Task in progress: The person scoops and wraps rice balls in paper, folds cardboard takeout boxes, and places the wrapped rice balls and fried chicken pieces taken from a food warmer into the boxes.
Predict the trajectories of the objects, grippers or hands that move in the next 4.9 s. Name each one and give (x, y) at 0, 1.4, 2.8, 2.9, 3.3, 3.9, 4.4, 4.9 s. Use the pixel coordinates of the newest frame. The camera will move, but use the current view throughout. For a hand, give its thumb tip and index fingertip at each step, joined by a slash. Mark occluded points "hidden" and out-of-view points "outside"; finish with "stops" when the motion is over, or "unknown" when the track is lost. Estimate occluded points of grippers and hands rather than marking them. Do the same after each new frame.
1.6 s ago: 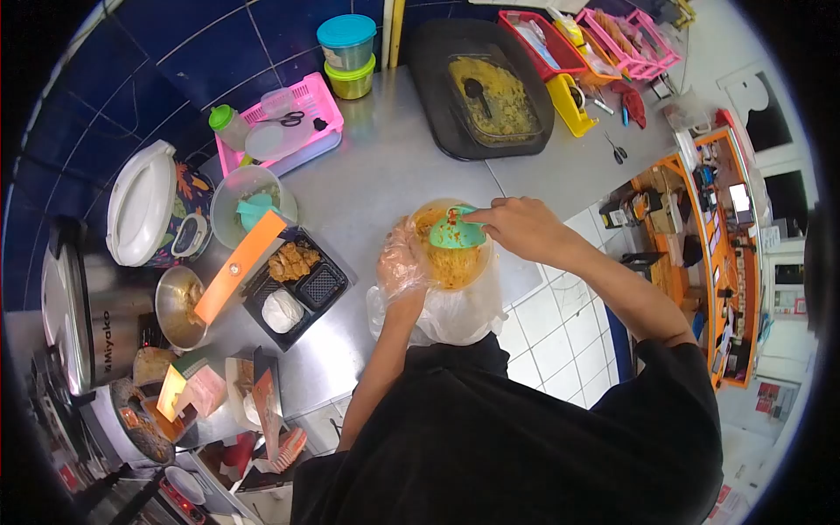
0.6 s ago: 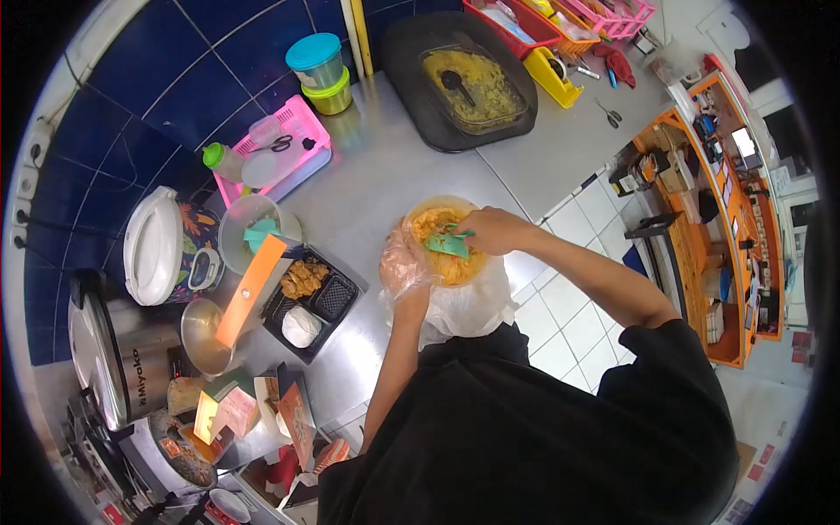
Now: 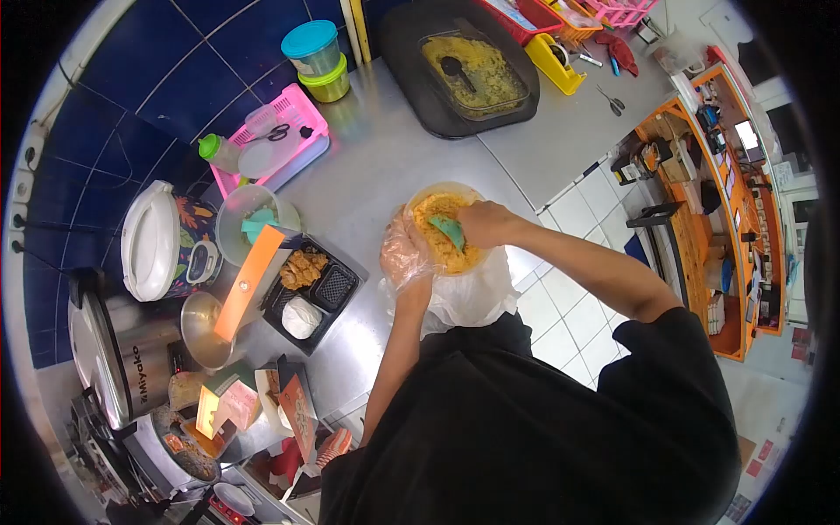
green rice scoop: (449, 230) (455, 202) (472, 223) (460, 240) (466, 250) (527, 262) (536, 270) (525, 282)
left hand: (409, 216)/(404, 207) (401, 216)/(394, 209) (397, 224)/(391, 208) (399, 225)/(394, 209) (397, 225)/(390, 208) (474, 208)/(467, 178) (470, 229)/(460, 196) (459, 239)/(444, 207)
right hand: (472, 232)/(466, 227) (474, 205)/(465, 197) (474, 217)/(464, 208) (466, 224)/(458, 215) (461, 238)/(454, 240) (488, 242)/(474, 232) (486, 242)/(472, 233) (480, 249)/(467, 241)

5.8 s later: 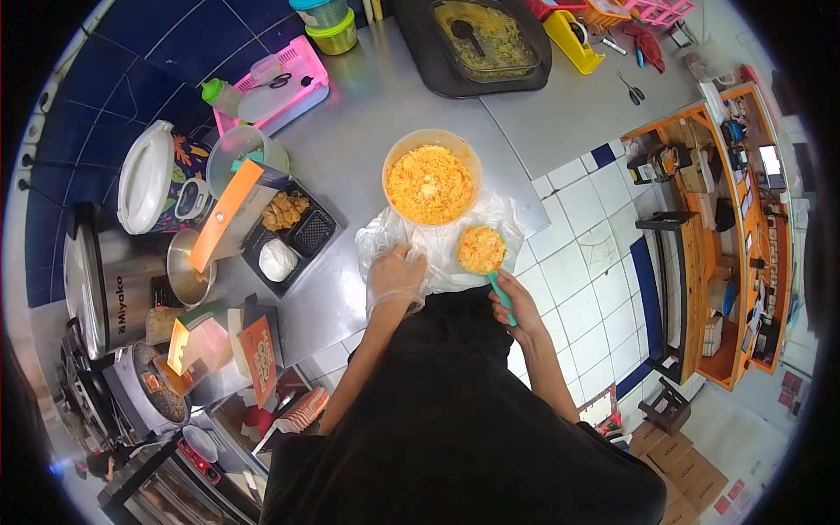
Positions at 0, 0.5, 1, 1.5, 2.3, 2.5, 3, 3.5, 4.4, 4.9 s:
green rice scoop: (487, 261) (522, 246) (482, 242) (475, 250) (396, 143) (396, 143) (396, 143) (396, 143) (464, 103) (373, 139)
clear plastic tub of orange rice: (432, 179) (432, 179) (432, 179) (432, 179) (417, 168) (393, 148) (390, 146) stops
wrapping paper with rice ball: (444, 247) (451, 249) (444, 252) (443, 254) (461, 240) (462, 237) (489, 183) (497, 153) (543, 120) (543, 120)
left hand: (421, 257)/(406, 252) (414, 265)/(405, 260) (416, 263)/(407, 264) (394, 245)/(388, 248) (378, 188)/(378, 186) (358, 169)/(357, 169) (359, 167)/(354, 173) (454, 225)/(458, 197) (410, 257)/(411, 238) (359, 168)/(341, 157)
right hand: (500, 278)/(493, 269) (521, 268)/(521, 253) (490, 286)/(476, 257) (496, 282)/(481, 257) (509, 169)/(521, 145) (493, 215)/(506, 200) (523, 144)/(525, 143) (527, 120)/(529, 123) (442, 136)/(432, 106) (427, 137)/(409, 122)

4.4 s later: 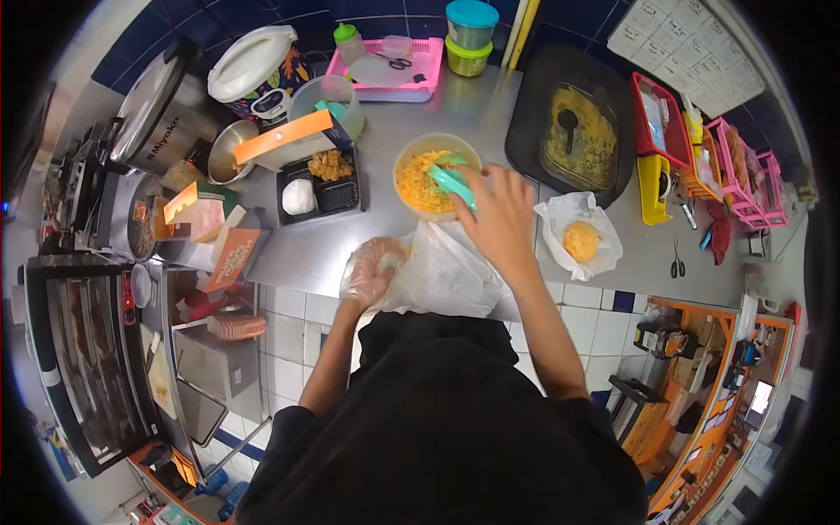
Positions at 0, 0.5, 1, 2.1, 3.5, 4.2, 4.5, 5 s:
green rice scoop: (450, 180) (427, 167) (418, 167) (419, 178) (463, 273) (443, 269) (447, 263) (414, 152)
wrapping paper with rice ball: (444, 273) (444, 273) (444, 273) (444, 273) (422, 267) (423, 274) (422, 273) (428, 259)
left hand: (391, 267)/(401, 253) (401, 175)/(395, 158) (398, 169)/(396, 155) (409, 176)/(403, 165) (399, 258)/(385, 252) (395, 266)/(390, 270) (392, 266)/(383, 270) (404, 177)/(389, 170)
right hand: (468, 194)/(476, 167) (470, 188)/(466, 167) (453, 188)/(451, 185) (451, 184)/(450, 183) (474, 295)/(472, 284) (459, 308)/(445, 284) (464, 303)/(450, 280) (503, 218)/(518, 202)

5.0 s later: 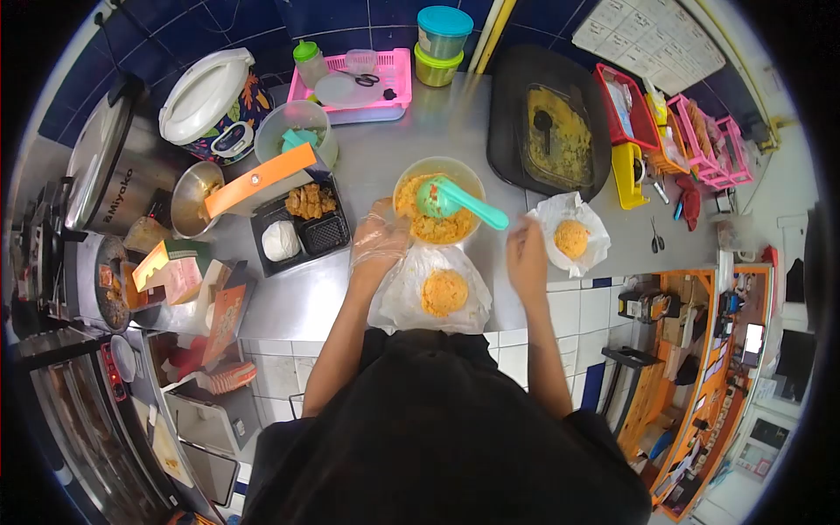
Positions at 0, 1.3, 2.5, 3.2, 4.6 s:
green rice scoop: (449, 199) (449, 199) (449, 199) (449, 199) (384, 218)
clear plastic tub of orange rice: (438, 202) (405, 182) (404, 184) (394, 191) (397, 203)
wrapping paper with rice ball: (442, 291) (487, 248) (509, 233) stops
wrapping paper with rice ball: hidden (418, 268) (417, 285) (424, 285) (431, 296)
left hand: (405, 210)/(384, 202) (393, 256)/(387, 262) (374, 224)/(373, 217) (380, 233)/(375, 229) (358, 206)/(361, 195)
right hand: (508, 236)/(520, 218) (538, 222)/(540, 220) (400, 295)/(402, 233) (401, 296)/(410, 241) (409, 225)/(397, 209)

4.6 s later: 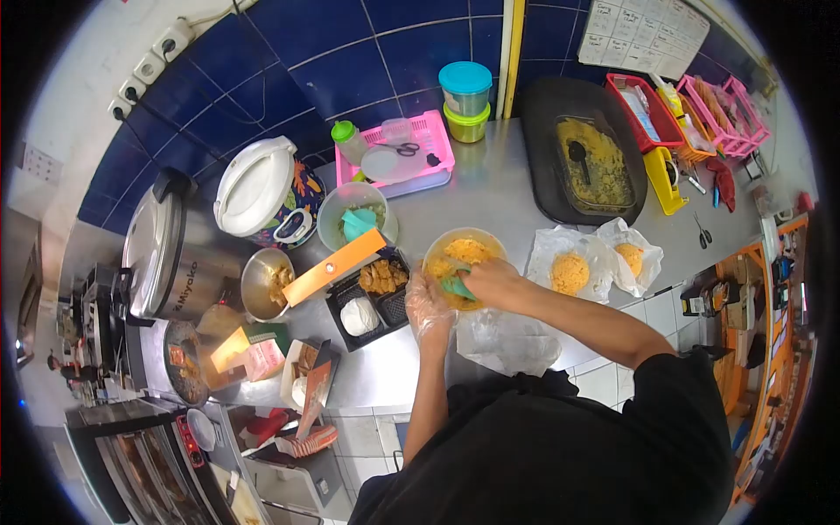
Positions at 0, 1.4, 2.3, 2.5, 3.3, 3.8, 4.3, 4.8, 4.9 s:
green rice scoop: (455, 283) (479, 274) (476, 277) (474, 271) (499, 302) (521, 331) (511, 335) (474, 260) (458, 232)
clear plastic tub of orange rice: (465, 268) (478, 291) (456, 279) (456, 279) (456, 279) (456, 279) (456, 279) (452, 280) (457, 260)
left hand: (432, 280)/(432, 268) (456, 304)/(446, 289) (431, 291)/(421, 278) (458, 277)/(430, 245) (479, 348)/(453, 320) (477, 392)/(480, 383) (476, 393)/(482, 384) (446, 313)/(429, 307) (443, 294)/(431, 292)
right hand: (480, 286)/(466, 273) (505, 298)/(497, 273) (498, 290)/(490, 291) (496, 287)/(489, 292) (526, 324)/(514, 308) (542, 356)/(540, 330) (538, 363)/(518, 350) (516, 307)/(500, 281) (517, 281)/(516, 256)

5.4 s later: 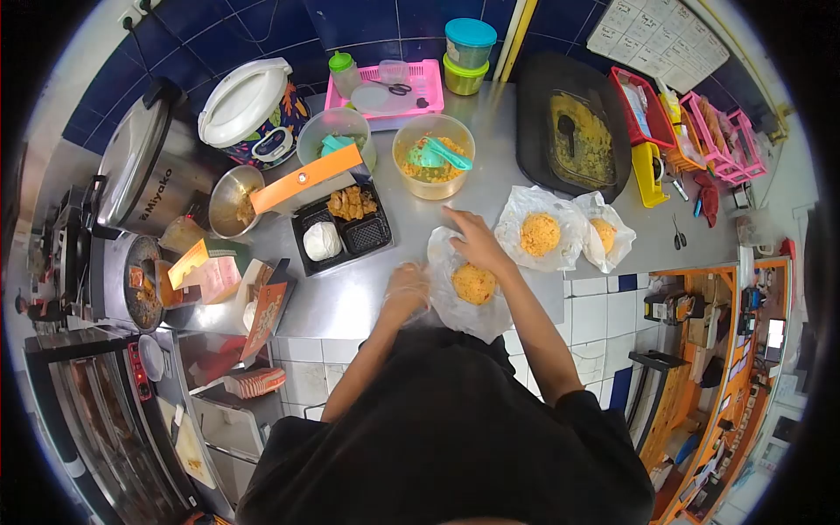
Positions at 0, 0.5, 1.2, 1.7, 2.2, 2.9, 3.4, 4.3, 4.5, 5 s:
wrapping paper with rice ball: (472, 283) (448, 279) (451, 270) (449, 269) (446, 271) (451, 275) (469, 285) (470, 274) (471, 275) hidden
left hand: (424, 290)/(419, 281) (432, 263)/(435, 255) (451, 298)/(461, 272) (434, 286)/(429, 282) (427, 298)/(423, 281) (439, 290)/(428, 290) (463, 300)/(466, 293) (414, 312)/(408, 303) (374, 342)/(379, 324) (293, 493)/(296, 422)
right hand: (456, 234)/(451, 208) (480, 261)/(476, 255) (472, 284)/(469, 271) (473, 262)/(478, 258) (478, 283)/(476, 274) (474, 264)/(472, 260) (480, 256)/(466, 263) (452, 256)/(463, 249) (456, 262)/(467, 246) (309, 406)/(312, 399)

